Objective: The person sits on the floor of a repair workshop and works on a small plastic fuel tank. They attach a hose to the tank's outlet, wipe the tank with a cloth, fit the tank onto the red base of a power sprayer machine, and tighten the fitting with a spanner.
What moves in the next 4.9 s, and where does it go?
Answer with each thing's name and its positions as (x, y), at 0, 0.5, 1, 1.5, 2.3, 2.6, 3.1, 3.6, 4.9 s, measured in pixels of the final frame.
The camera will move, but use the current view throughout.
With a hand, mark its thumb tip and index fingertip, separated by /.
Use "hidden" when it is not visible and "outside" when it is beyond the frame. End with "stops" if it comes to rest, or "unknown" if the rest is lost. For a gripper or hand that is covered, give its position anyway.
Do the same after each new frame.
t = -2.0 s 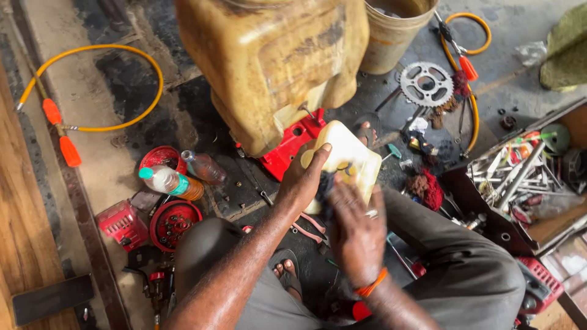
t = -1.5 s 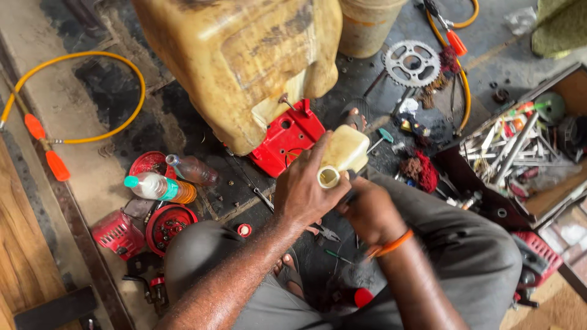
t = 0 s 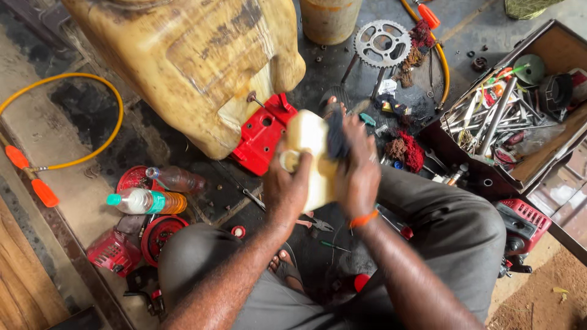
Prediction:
small cream plastic fuel tank with attached hoses: (310, 158) (326, 148) (305, 134) (317, 133) (313, 145) (319, 176) (335, 187) (335, 187) (320, 165)
dark blue wiping cloth: (337, 136) (346, 159) (302, 174) (305, 154) (371, 175) (339, 165) (357, 169) (361, 179) (361, 162)
left hand: (308, 150)/(292, 138) (322, 148)/(299, 126) (294, 126)/(282, 120) (299, 122)/(296, 124) (312, 157)/(286, 123) (337, 190)/(314, 139) (343, 203)/(329, 152) (346, 205)/(336, 156) (297, 142)/(306, 143)
right hand: (348, 153)/(349, 121) (347, 176)/(345, 153) (323, 186)/(312, 167) (316, 177)/(309, 154) (373, 170)/(365, 158) (359, 171)/(343, 148) (365, 183)/(351, 157) (380, 190)/(367, 159) (348, 180)/(350, 150)

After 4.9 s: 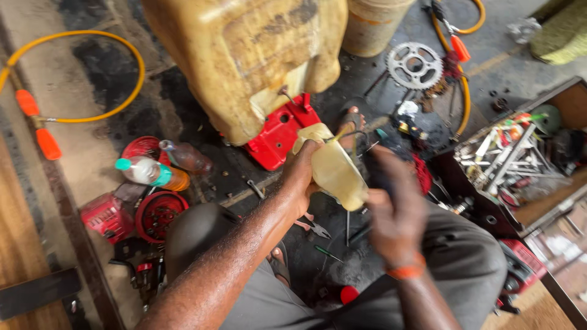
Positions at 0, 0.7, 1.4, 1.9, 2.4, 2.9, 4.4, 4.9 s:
small cream plastic fuel tank with attached hoses: (332, 169) (337, 171) (351, 176) (348, 169) (350, 152) (352, 183) (349, 163) (355, 174)
dark blue wiping cloth: (381, 172) (340, 198) (392, 178) (392, 194) (360, 175) (371, 160) (377, 194) (382, 191)
left hand: (315, 141)/(322, 145) (314, 149)/(327, 150) (335, 161)/(344, 164) (341, 160)/(346, 139) (349, 149)/(345, 132) (367, 174)/(355, 156) (359, 166)/(346, 132) (365, 176)/(351, 150)
right hand: (363, 188)/(372, 158) (333, 222)/(326, 201) (385, 185)/(393, 169) (402, 187)/(406, 177) (343, 192)/(346, 168) (367, 167)/(369, 144) (384, 190)/(378, 185) (369, 185)/(375, 180)

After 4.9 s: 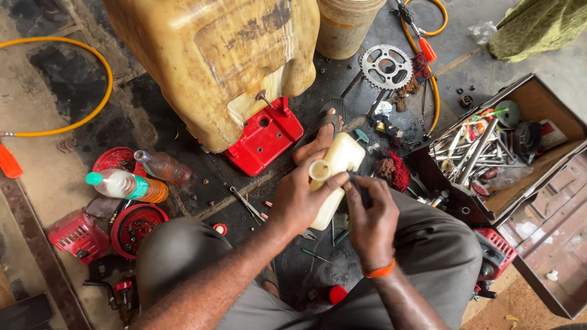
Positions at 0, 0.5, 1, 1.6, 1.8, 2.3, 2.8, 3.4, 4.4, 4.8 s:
small cream plastic fuel tank with attached hoses: (334, 176) (347, 178) (342, 183) (343, 164) (333, 174) (340, 192) (344, 209) (340, 188) (347, 181) (341, 165)
dark blue wiping cloth: (360, 191) (385, 209) (362, 191) (358, 206) (383, 198) (387, 187) (385, 155) (420, 183) (404, 146) (365, 223)
left hand: (343, 178)/(329, 153) (350, 185)/(342, 153) (348, 181)/(337, 159) (347, 184)/(329, 150) (340, 175)/(331, 146) (332, 177)/(338, 165) (337, 189)/(341, 180) (302, 157)/(320, 161) (316, 155)/(326, 159) (298, 144)/(310, 146)
right hand: (348, 186)/(353, 180) (394, 189)/(386, 185) (355, 208)/(356, 193) (353, 209)/(346, 196) (411, 193)/(399, 179) (383, 186)/(385, 167) (407, 185)/(384, 165) (425, 211)/(417, 179) (408, 163)/(393, 143) (372, 210)/(358, 195)

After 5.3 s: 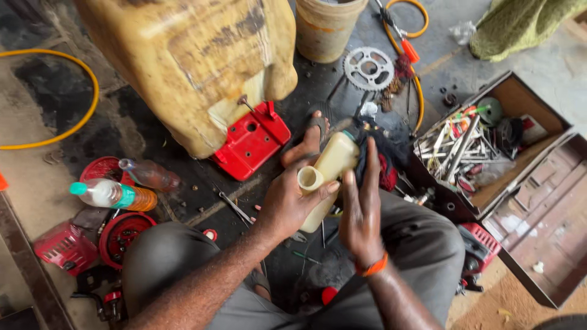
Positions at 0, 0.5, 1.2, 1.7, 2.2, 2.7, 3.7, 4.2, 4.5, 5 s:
small cream plastic fuel tank with attached hoses: (328, 178) (311, 200) (316, 207) (332, 193) (337, 182) (350, 212) (343, 196) (334, 190) (329, 166) (333, 168)
dark blue wiping cloth: (378, 151) (334, 162) (335, 176) (375, 203) (360, 181) (400, 213) (401, 182) (372, 150) (315, 213) hidden
left hand: (333, 187)/(323, 165) (324, 207)/(320, 184) (329, 206)/(323, 186) (334, 200)/(316, 162) (341, 198)/(334, 172) (240, 244)/(215, 200) (350, 180)/(328, 129) (338, 168)/(321, 138) (312, 157)/(311, 144) (358, 194)/(321, 141)
right hand: (357, 179)/(369, 150) (328, 191)/(333, 149) (335, 207)/(333, 164) (399, 200)/(386, 188) (337, 211)/(361, 175) (380, 233)/(376, 188) (362, 201)/(371, 186) (359, 174)/(364, 158) (323, 228)/(316, 211) (340, 205)/(331, 190)

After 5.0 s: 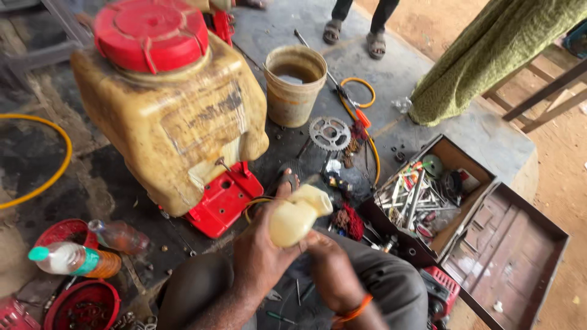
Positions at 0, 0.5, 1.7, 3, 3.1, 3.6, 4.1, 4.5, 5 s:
small cream plastic fuel tank with attached hoses: (295, 218) (300, 225) (283, 215) (285, 216) (284, 220) (279, 224) (286, 266) (270, 304) (306, 278)
dark blue wiping cloth: hidden hidden (291, 246) (315, 231) (303, 241) (316, 276) hidden hidden hidden
left hand: (317, 240)/(284, 196) (318, 242)/(284, 192) (293, 221)/(269, 204) (296, 226)/(272, 210) (295, 224)/(269, 207) (262, 215)/(253, 203) (268, 293)/(265, 237) (267, 302)/(267, 270) (239, 272)/(271, 264)
right hand: (304, 253)/(296, 239) (304, 256)/(289, 248) (292, 253)/(286, 236) (294, 260)/(296, 251) (296, 260)/(293, 251) (312, 278)/(315, 267) (389, 296)/(413, 269) (343, 319)/(343, 266) (343, 285)/(329, 251)

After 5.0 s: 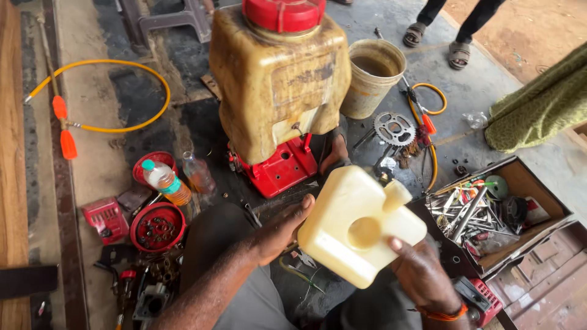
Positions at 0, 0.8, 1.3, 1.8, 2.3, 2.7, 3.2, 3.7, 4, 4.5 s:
small cream plastic fuel tank with attached hoses: (361, 225) (389, 198) (355, 168) (309, 137) (305, 133) (300, 141) (301, 140) (304, 145) stops
left hand: (311, 199)/(333, 207) (358, 218)/(352, 209) (338, 197)/(329, 178) (305, 165)/(289, 152) (300, 155)/(290, 148) (301, 155)/(292, 151) (305, 149)/(292, 151) stops
right hand: (395, 239)/(383, 214) (417, 205)/(407, 190) (375, 166)/(377, 146) (325, 132)/(331, 111) (344, 172)/(355, 159) (340, 230)/(340, 221) (255, 241)/(254, 235) (247, 225)/(245, 226) (249, 226)/(248, 220) (251, 241)/(253, 238)

